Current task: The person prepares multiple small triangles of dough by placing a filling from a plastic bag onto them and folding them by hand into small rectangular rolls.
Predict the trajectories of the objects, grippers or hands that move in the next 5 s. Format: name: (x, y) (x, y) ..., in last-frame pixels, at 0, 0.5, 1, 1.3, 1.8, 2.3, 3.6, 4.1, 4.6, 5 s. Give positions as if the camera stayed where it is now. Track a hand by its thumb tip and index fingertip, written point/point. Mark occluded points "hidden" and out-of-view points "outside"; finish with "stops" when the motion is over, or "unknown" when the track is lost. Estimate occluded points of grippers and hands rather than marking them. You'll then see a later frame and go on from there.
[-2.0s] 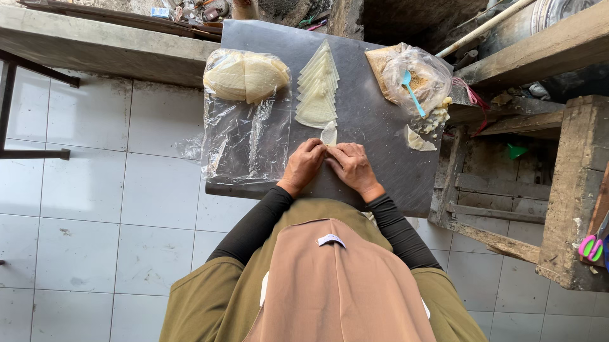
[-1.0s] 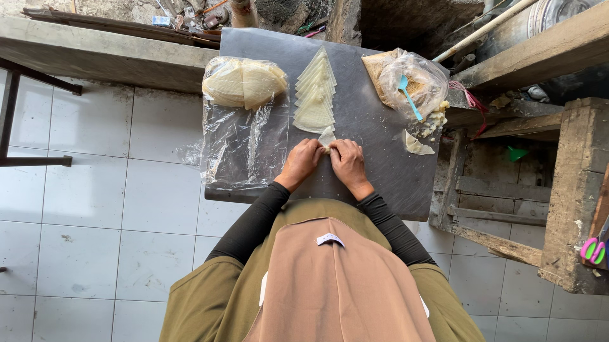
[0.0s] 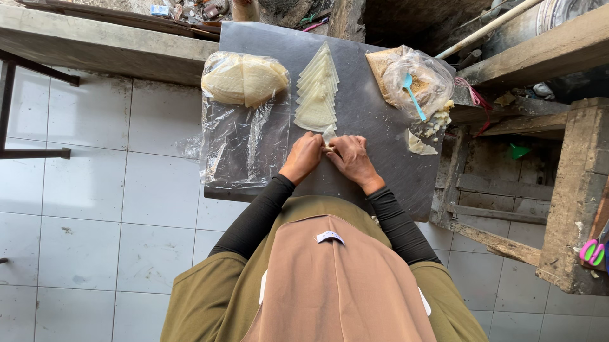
thin dough wrapper: (328, 141) (327, 139) (326, 139) (325, 137) (327, 139) (328, 157) (414, 175) hidden hidden hidden
thin dough wrapper: (314, 116) (314, 116) (314, 116) (314, 116) (314, 116) (314, 116) (314, 116) (320, 116) (353, 119) (332, 151)
left hand: (322, 146)/(320, 146) (321, 142)/(318, 141) (321, 144)/(317, 142) (321, 141)/(316, 138) (318, 146)/(319, 143) (322, 161)/(319, 158) (299, 126)/(290, 118) (310, 124)/(304, 123) (346, 120)/(342, 123) (315, 155)/(309, 154)
right hand: (327, 153)/(330, 145) (327, 146)/(330, 142) (326, 146)/(327, 140) (327, 145)/(328, 140) (329, 147)/(331, 142) (332, 170)/(331, 157) (413, 183)/(418, 179) (415, 226)/(416, 227) (477, 202)/(484, 199) (416, 125)/(428, 117)

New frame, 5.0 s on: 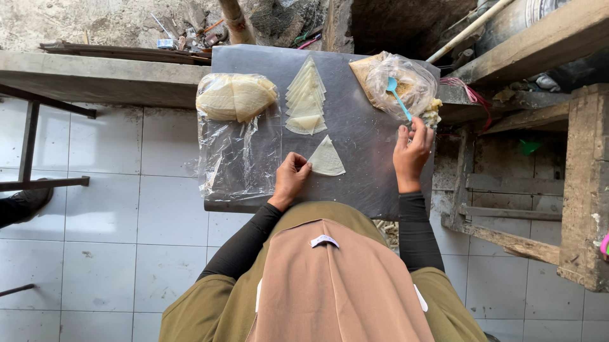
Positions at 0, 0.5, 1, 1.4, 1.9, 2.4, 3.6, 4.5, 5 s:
blue plastic spoon: (399, 99) (396, 97) (394, 101) (406, 104) (387, 137) (337, 170) (396, 101) stops
right hand: (403, 127)/(414, 119) (400, 107)/(405, 110) (404, 115)/(404, 112) (414, 119)/(413, 115) (399, 153)/(397, 148) (355, 180)/(354, 172) (392, 125)/(404, 116) (339, 173)/(340, 167) (338, 171)/(338, 169)

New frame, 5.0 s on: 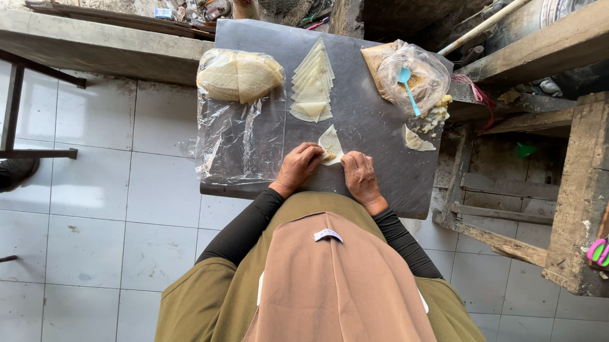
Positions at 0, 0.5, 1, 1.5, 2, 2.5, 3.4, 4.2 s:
left hand: (321, 157)/(321, 151) (321, 158)/(321, 152) (321, 160)/(324, 153) (323, 159)/(324, 152) (323, 148)/(321, 146) (321, 156)/(320, 149) (321, 144)/(317, 142) (319, 142)/(317, 141)
right hand: (343, 161)/(343, 159) (335, 159)/(335, 150) (330, 164)/(329, 154) (332, 162)/(330, 153) (332, 151)/(332, 146) (327, 154)/(327, 149) (325, 149)/(327, 145) (327, 146)/(328, 139)

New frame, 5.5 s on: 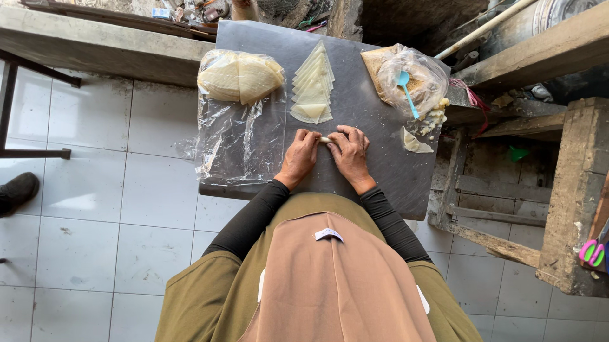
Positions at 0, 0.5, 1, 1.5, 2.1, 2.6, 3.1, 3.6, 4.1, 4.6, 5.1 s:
blue plastic spoon: (408, 94) (408, 94) (408, 94) (408, 94) (407, 94) (413, 97) (416, 111) (348, 153) (345, 152) (416, 113) (402, 97)
thin dough wrapper: (324, 140) (424, 187) (404, 231) hidden hidden hidden hidden hidden hidden hidden hidden
thin dough wrapper: (310, 111) (310, 111) (320, 113) (348, 133) (331, 144) stops
left hand: (317, 141)/(318, 136) (306, 113)/(310, 105) (314, 106)/(309, 105) (340, 121)/(338, 111) (318, 145)/(317, 138) (318, 144)/(315, 136) (314, 146)/(314, 140) stops
right hand: (329, 145)/(331, 135) (420, 191)/(428, 189) (415, 228)/(422, 233) (456, 170)/(463, 166) (413, 107)/(418, 103) (421, 110)/(420, 107) (424, 126)/(422, 124) (360, 163)/(362, 158) (360, 163)/(361, 158) (422, 129)/(425, 125) (361, 148)/(365, 140)

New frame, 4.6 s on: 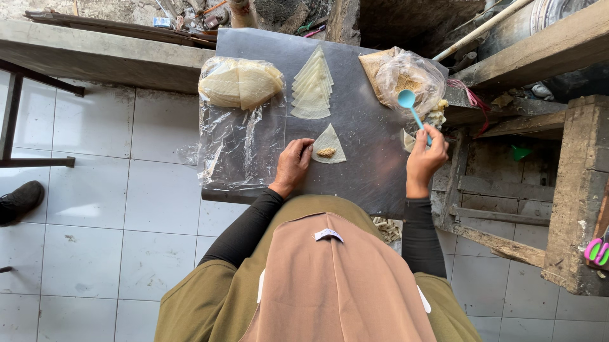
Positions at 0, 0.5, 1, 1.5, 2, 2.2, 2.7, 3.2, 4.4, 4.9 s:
blue plastic spoon: (414, 114) (410, 100) stops
thin dough wrapper: (328, 147) (329, 147) (326, 146) (327, 145) (327, 143) (326, 144) (324, 142) (322, 142) (313, 155) (315, 173)
left hand: (311, 147)/(311, 141) (314, 150)/(315, 143) (316, 154)/(317, 145) (318, 154)/(318, 147) (318, 153)/(318, 147) (318, 153)/(317, 148) (317, 154)/(317, 148) (315, 160)/(317, 155) (310, 170)/(310, 166) (318, 180)/(316, 177)
right hand: (421, 131)/(424, 127) (360, 150)/(365, 142) (338, 157)/(339, 153) (338, 156)/(342, 154) (337, 154)/(341, 152) (338, 151)/(342, 149) (328, 152)/(328, 147) (323, 165)/(322, 155) (320, 168)/(316, 164) (317, 183)/(316, 178)

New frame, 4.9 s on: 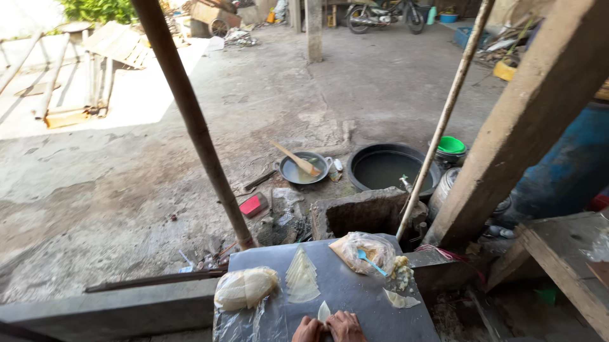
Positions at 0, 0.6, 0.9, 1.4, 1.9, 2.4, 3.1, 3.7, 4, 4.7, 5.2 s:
thin dough wrapper: (324, 314) (328, 279) (328, 273) (325, 276) (325, 273) (326, 273) (326, 273) (322, 265) (322, 262) (430, 326) hidden
left hand: (328, 321)/(326, 318) (323, 289)/(320, 287) (324, 285)/(322, 284) (322, 286)/(319, 285) (322, 281)/(318, 279) (321, 279)/(318, 277) (322, 278)/(319, 275) (316, 269)/(314, 263) (315, 268)/(315, 263) (305, 260)/(298, 259) (314, 248)/(309, 244)
right hand: (326, 324)/(326, 319) (332, 295)/(332, 292) (330, 285)/(331, 282) (327, 288)/(328, 284) (328, 282)/(328, 279) (329, 280)/(329, 277) (329, 278)/(328, 270) (324, 274)/(328, 252) (325, 268)/(327, 248) (431, 333)/(433, 326) outside

